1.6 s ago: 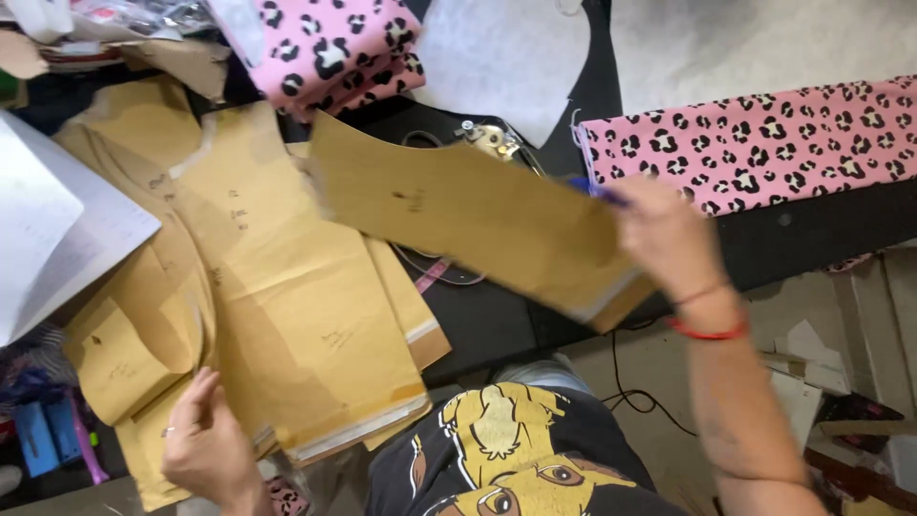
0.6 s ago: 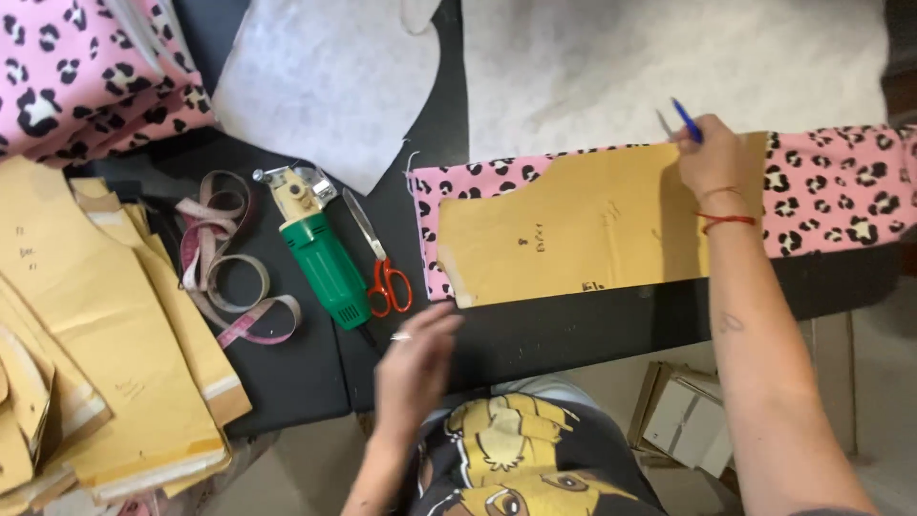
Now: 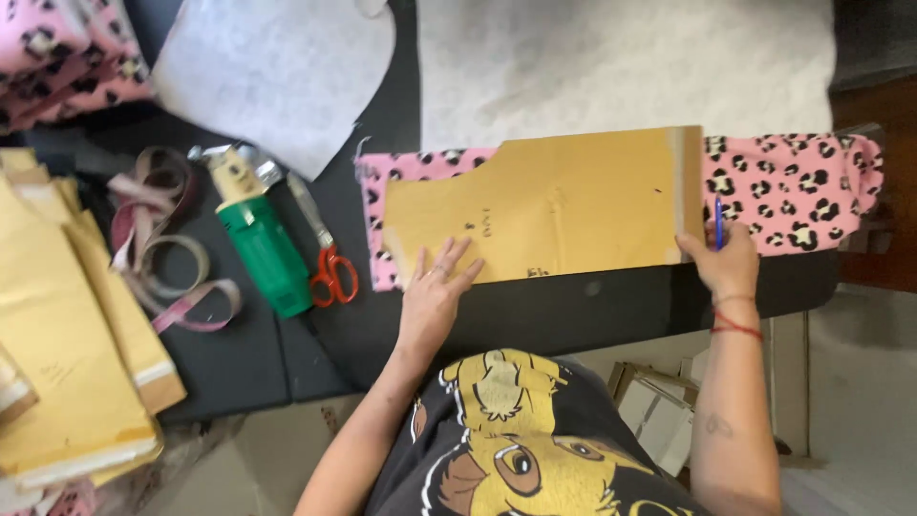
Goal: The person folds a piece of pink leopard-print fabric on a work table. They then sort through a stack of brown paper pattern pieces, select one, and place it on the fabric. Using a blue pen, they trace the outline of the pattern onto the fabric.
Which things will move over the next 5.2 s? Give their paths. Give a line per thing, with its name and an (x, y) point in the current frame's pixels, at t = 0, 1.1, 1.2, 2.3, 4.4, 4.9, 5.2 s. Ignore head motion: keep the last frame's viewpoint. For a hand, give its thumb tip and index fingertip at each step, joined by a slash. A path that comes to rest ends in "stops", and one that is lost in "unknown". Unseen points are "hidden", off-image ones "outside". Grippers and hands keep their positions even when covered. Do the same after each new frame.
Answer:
brown paper bodice pattern piece: (552, 205) (308, 86) (233, 62) (217, 148) stops
long piece of pink leopard-print fabric: (623, 205) (612, 199) (614, 200) (631, 219) (594, 219) (593, 240) (596, 233)
blue pen: (718, 229) (778, 162) (794, 136) (916, 304) hidden (887, 372) (893, 345)
left hand: (447, 282)/(480, 262) (197, 203)/(156, 196) (186, 212)/(128, 219) (398, 325)/(385, 322) (344, 119)/(341, 125) (401, 404)/(374, 395) (392, 405)/(370, 393)
right hand: (683, 238)/(707, 231) (758, 164)/(755, 168) (779, 136)/(778, 134) (899, 287)/(872, 266) outside/(905, 82) (883, 337)/(841, 353) (868, 315)/(872, 321)

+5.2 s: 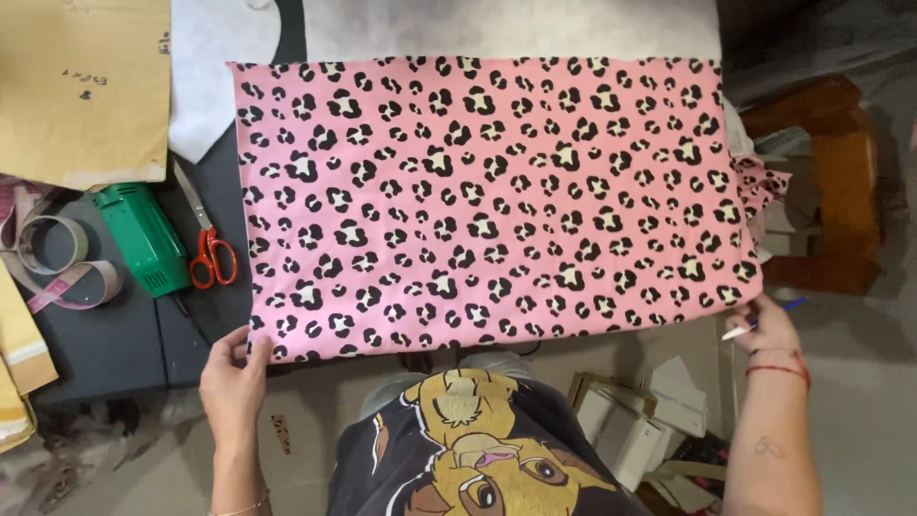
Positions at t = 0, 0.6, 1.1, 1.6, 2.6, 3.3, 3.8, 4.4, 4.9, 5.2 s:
long piece of pink leopard-print fabric: (494, 201) (500, 205) (500, 194) (495, 198) (484, 135) (479, 138) (467, 127) (466, 132) (466, 143) (476, 132)
blue pen: (767, 317) (831, 313) (783, 343) (796, 342) (828, 61) (802, 67) (542, 112) (472, 143) (674, 100) (527, 150)
left hand: (263, 340)/(248, 331) (245, 363)/(218, 353) (268, 350)/(252, 338) (262, 348)/(245, 352) (202, 90)/(203, 88) (196, 76)/(217, 80) (447, 161)/(424, 114) (442, 135)/(431, 103) (283, 112)/(255, 80) (439, 171)/(431, 175)
right hand: (748, 290)/(750, 295) (795, 273)/(803, 267) (772, 307)/(752, 324) (776, 304)/(780, 304) (789, 68)/(800, 73) (765, 79)/(766, 86) (560, 107)/(558, 85) (442, 164)/(443, 116) (653, 100)/(668, 63) (493, 157)/(500, 117)

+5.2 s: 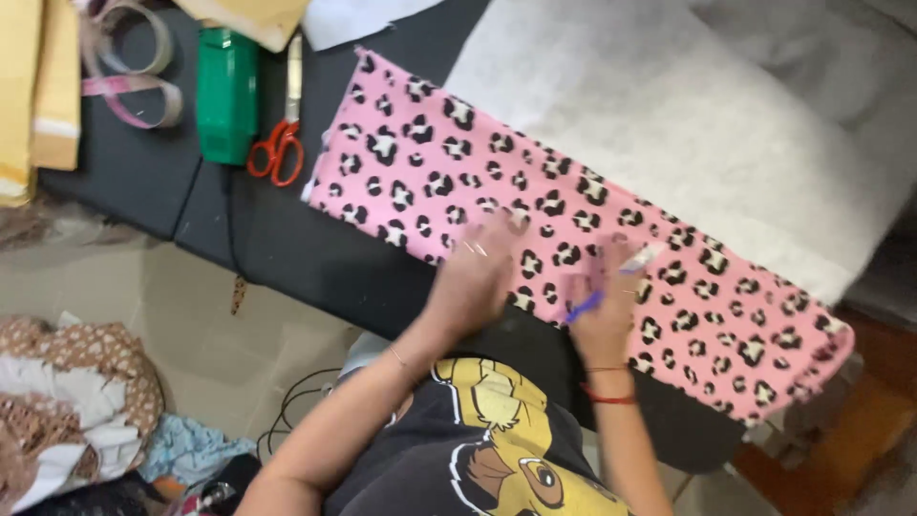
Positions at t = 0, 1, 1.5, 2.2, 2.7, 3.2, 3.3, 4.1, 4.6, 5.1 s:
brown paper bodice pattern piece: (251, 14) (251, 14) (251, 14) (251, 14) (251, 14) outside (415, 59) (523, 233) stops
long piece of pink leopard-print fabric: (573, 236) (474, 212) (538, 228) stops
blue pen: (609, 287) (423, 257) (420, 262) (262, 182) (321, 213) (356, 208) (364, 207) (654, 377) (652, 366) (657, 366)
left hand: (517, 261)/(507, 256) (378, 225)/(380, 219) (352, 210)/(366, 200) (25, 110)/outside (34, 19)/(44, 3) (199, 170)/(202, 134) (212, 249)/(213, 242) (366, 143)/(360, 131) (364, 142)/(356, 120) (367, 142)/(356, 123)
right hand: (573, 268)/(604, 240) (389, 253)/(394, 235) (389, 260)/(393, 230) (233, 161)/(262, 163) (310, 181)/(303, 202) (338, 138)/(334, 123) (408, 159)/(398, 137) (623, 344)/(648, 343) (614, 338)/(645, 340) (620, 346)/(644, 348)

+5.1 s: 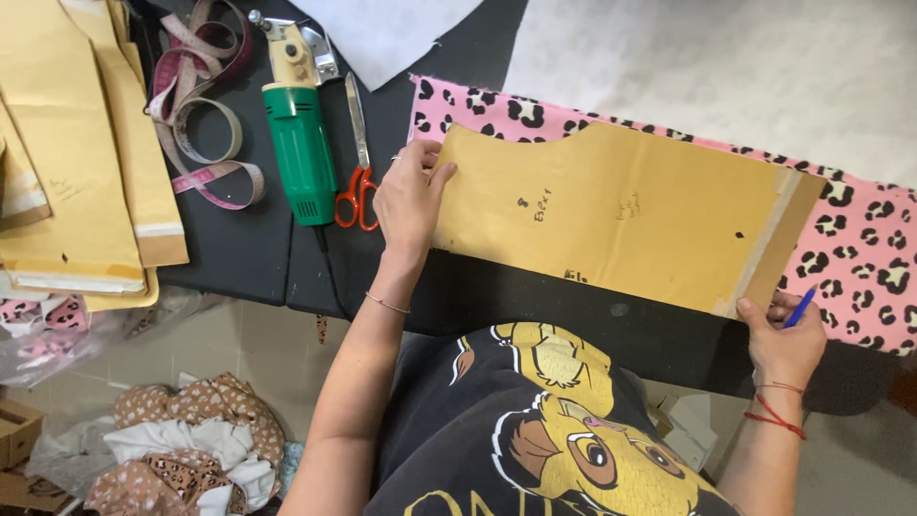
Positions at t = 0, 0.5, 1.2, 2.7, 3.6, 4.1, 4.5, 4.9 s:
brown paper bodice pattern piece: (619, 212) (618, 204) (598, 163) (598, 163) (624, 221) (673, 225) stops
long piece of pink leopard-print fabric: (681, 218) (664, 200) (641, 168) (677, 201) (680, 217) stops
blue pen: (795, 314) (569, 238) (504, 205) (542, 217) (811, 276) (876, 297) (868, 293) (861, 294)
left hand: (451, 167)/(436, 151) (444, 119)/(414, 78) (441, 143)/(447, 125) (464, 170)/(444, 193) (463, 188)/(449, 156) (514, 178)/(502, 158) (519, 172)/(505, 152) (513, 179)/(498, 157)
right hand: (746, 301)/(774, 298) (547, 233)/(548, 209) (462, 218)/(455, 179) (477, 229)/(499, 229) (760, 272)/(792, 271) (839, 274)/(841, 292) (821, 268)/(834, 275) (814, 271)/(827, 271)

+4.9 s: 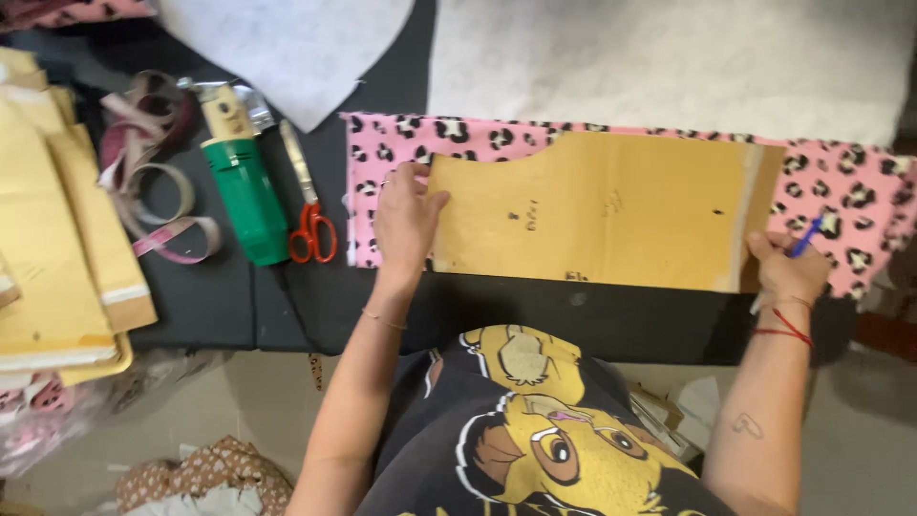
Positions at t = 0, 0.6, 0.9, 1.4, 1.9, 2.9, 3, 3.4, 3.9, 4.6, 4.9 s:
brown paper bodice pattern piece: (605, 211) (621, 218) (637, 221) (599, 217) (599, 212) (588, 207) stops
blue pen: (798, 249) (791, 264) (797, 264) (790, 260) (783, 262) (801, 230) (753, 224) (536, 166) (417, 215) (427, 184) (433, 127)
left hand: (442, 196)/(425, 177) (378, 176)/(355, 191) (392, 233)/(409, 229) (412, 213)/(399, 191) (421, 219)/(402, 185) (585, 263)/(599, 207) (585, 268)/(600, 208) (506, 278)/(509, 216) (481, 290)/(481, 281) (478, 274)/(491, 263) (467, 277)/(488, 230)
right hand: (753, 236)/(765, 234) (758, 237)/(767, 243) (763, 237)/(774, 242) (757, 235)/(767, 245) (750, 233)/(761, 237) (781, 224)/(841, 195) (740, 207)/(816, 177) (508, 193)/(514, 152) (399, 247)/(398, 244) (399, 207)/(400, 201) (407, 148)/(406, 142)

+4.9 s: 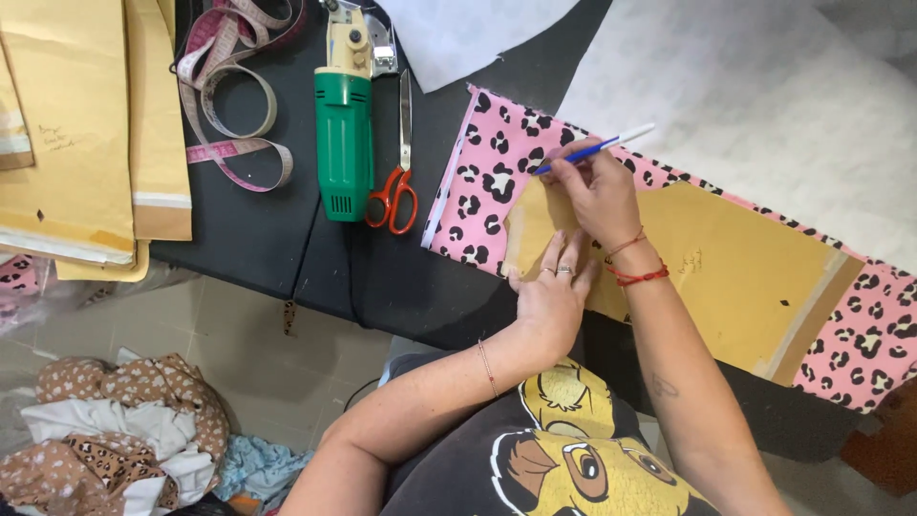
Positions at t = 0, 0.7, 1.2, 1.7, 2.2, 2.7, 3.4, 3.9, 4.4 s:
blue pen: (592, 149) (715, 203) (653, 247) (620, 248) (604, 248) (601, 247) (633, 243) (604, 247) (603, 245)
stack of brown paper pattern pieces: (79, 129) (79, 129) (79, 129) (79, 129) outside outside outside outside outside
left hand: (556, 306)/(590, 265) (575, 324)/(597, 264) (583, 322)/(588, 276) (186, 222)/(147, 202) outside (103, 204)/(120, 208) outside (21, 204)/(42, 171) (122, 167)/(42, 121)
right hand: (553, 160)/(554, 154) (674, 193)/(676, 190) (641, 235)/(640, 212) (605, 243)/(604, 236) (597, 237)/(599, 227) (606, 231)/(612, 213) (633, 219)/(639, 237) (606, 232)/(612, 215) (601, 231)/(604, 217)

